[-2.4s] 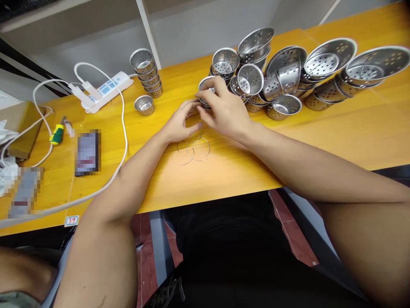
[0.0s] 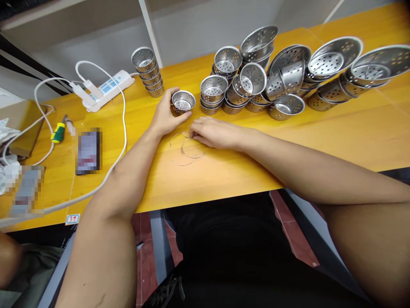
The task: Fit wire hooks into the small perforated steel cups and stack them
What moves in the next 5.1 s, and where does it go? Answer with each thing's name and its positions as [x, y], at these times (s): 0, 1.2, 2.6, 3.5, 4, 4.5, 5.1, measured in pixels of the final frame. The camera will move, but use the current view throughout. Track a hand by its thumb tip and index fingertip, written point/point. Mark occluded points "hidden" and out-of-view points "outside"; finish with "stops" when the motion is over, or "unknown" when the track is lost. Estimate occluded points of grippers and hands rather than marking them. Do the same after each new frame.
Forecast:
small perforated steel cup: [183, 103] [190, 108] [186, 101] [200, 104] [198, 106] stops
thin curved wire hook: [188, 149] [203, 102] [202, 89] [205, 97] [200, 102] stops
left hand: [191, 117]/[180, 90] [194, 125]/[195, 106] [200, 117]/[188, 90] [212, 123]/[196, 93] [210, 119]/[199, 97] [207, 126]/[199, 97] [205, 121]/[196, 94]
right hand: [193, 137]/[191, 139] [203, 110]/[198, 105] [207, 92]/[205, 92] [200, 97]/[200, 97] [202, 98]/[198, 102] [203, 116]/[208, 105] [200, 111]/[204, 94]

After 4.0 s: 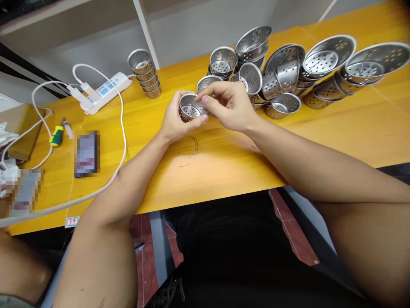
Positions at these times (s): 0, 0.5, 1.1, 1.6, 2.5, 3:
small perforated steel cup: [191, 108] [190, 107] [189, 106] [186, 104] [175, 105] [188, 90]
left hand: [207, 120]/[195, 97] [203, 127]/[196, 97] [202, 122]/[192, 95] [201, 119]/[188, 92] [185, 117]/[174, 99] [182, 111]/[171, 93]
right hand: [197, 99]/[194, 103] [198, 117]/[204, 106] [196, 112]/[200, 95] [195, 123]/[191, 112] [202, 98]/[203, 92] [203, 97]/[204, 95]

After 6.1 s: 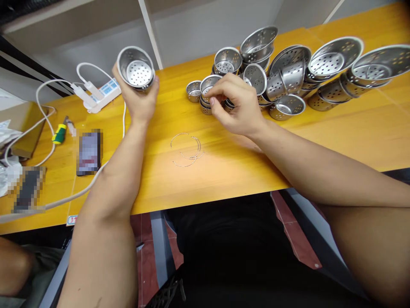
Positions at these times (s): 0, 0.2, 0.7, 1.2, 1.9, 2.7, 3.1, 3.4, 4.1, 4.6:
small perforated steel cup: [136, 68] [182, 88] [198, 102] [211, 125] stops
small perforated steel cup: [141, 86] [182, 107] [178, 95] [178, 99] [180, 101] [181, 103] [181, 103] [180, 102] [181, 100] [189, 100]
thin curved wire hook: [195, 144] [195, 144] [195, 144] [195, 144] [195, 144] [195, 144] [192, 149] [190, 146] [199, 116] [212, 114]
left hand: [156, 85]/[127, 61] [194, 109]/[176, 74] [194, 111]/[177, 83] [191, 111]/[176, 88] [192, 113]/[179, 92] [194, 115]/[181, 94] [193, 116]/[181, 95] [193, 114]/[179, 92] [194, 112]/[179, 87] [205, 114]/[188, 84]
right hand: [208, 100]/[202, 101] [205, 106]/[199, 87] [200, 117]/[199, 116] [202, 137]/[206, 132] [197, 152]/[198, 155] [205, 148]/[202, 152] [203, 154]/[199, 151] [198, 154]/[197, 153] [198, 110]/[194, 112] [201, 96]/[202, 94]

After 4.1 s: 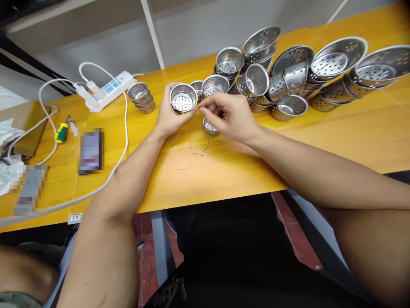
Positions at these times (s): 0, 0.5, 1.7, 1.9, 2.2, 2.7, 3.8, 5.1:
small perforated steel cup: [183, 99] [191, 100] [204, 108] [203, 109] [203, 108] [196, 106] [198, 107] [173, 88]
thin curved wire hook: [201, 115] [214, 114] [212, 102] [211, 102] [211, 102] hidden [204, 109] hidden
left hand: [196, 112]/[181, 86] [207, 114]/[190, 83] [218, 130]/[205, 91] [216, 131]/[204, 93] [216, 131]/[205, 93] [204, 122]/[204, 96] [210, 126]/[204, 94] [183, 99]/[168, 77]
right hand: [200, 110]/[196, 112] [204, 96]/[204, 94] [205, 95]/[206, 96] stops

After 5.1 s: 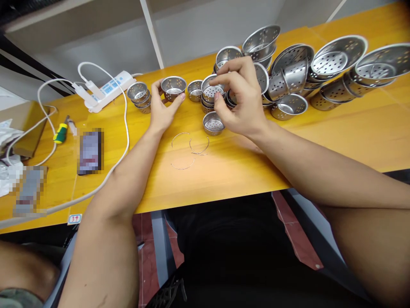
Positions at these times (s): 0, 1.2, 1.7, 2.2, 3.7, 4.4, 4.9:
small perforated steel cup: [173, 88] [194, 81] stops
small perforated steel cup: [138, 92] [138, 92] [138, 92] hidden [136, 95] [170, 106] [171, 105]
small perforated steel cup: [143, 103] [143, 103] [143, 103] hidden [141, 106] [170, 117] [171, 117]
left hand: [182, 99]/[168, 77] [195, 95]/[188, 80] [149, 84]/[123, 70] unknown
right hand: [207, 100]/[207, 90] [212, 97]/[207, 93] [209, 105]/[203, 101] [207, 114]/[200, 115] [205, 118]/[198, 121] [209, 147]/[207, 152] [204, 154]/[203, 153]

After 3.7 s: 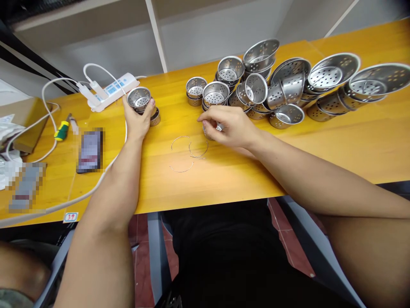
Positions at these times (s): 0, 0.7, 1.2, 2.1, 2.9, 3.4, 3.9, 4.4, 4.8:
small perforated steel cup: [139, 99] [171, 111] [172, 110] [174, 111] [184, 116] [187, 116] [194, 121] [187, 121] [190, 122]
small perforated steel cup: [143, 110] [171, 121] [172, 122] [174, 125] [184, 129] [187, 129] [169, 119] stops
thin curved wire hook: [199, 151] [193, 152] [192, 152] [197, 121] [201, 104] [200, 105] [201, 115] [194, 118] [196, 120]
left hand: [154, 101]/[137, 94] [182, 122]/[168, 106] [185, 124]/[170, 102] [187, 128]/[168, 98] [197, 134]/[181, 103] [200, 134]/[185, 105] [207, 145]/[192, 109] [198, 138]/[190, 112] [202, 140]/[193, 112]
right hand: [205, 124]/[198, 127] [207, 152]/[206, 156] [202, 159]/[201, 157] [198, 119]/[197, 121] [201, 105]/[202, 105] [199, 107]/[206, 108] [193, 111]/[204, 115] [194, 125]/[194, 120] [193, 129]/[200, 122]

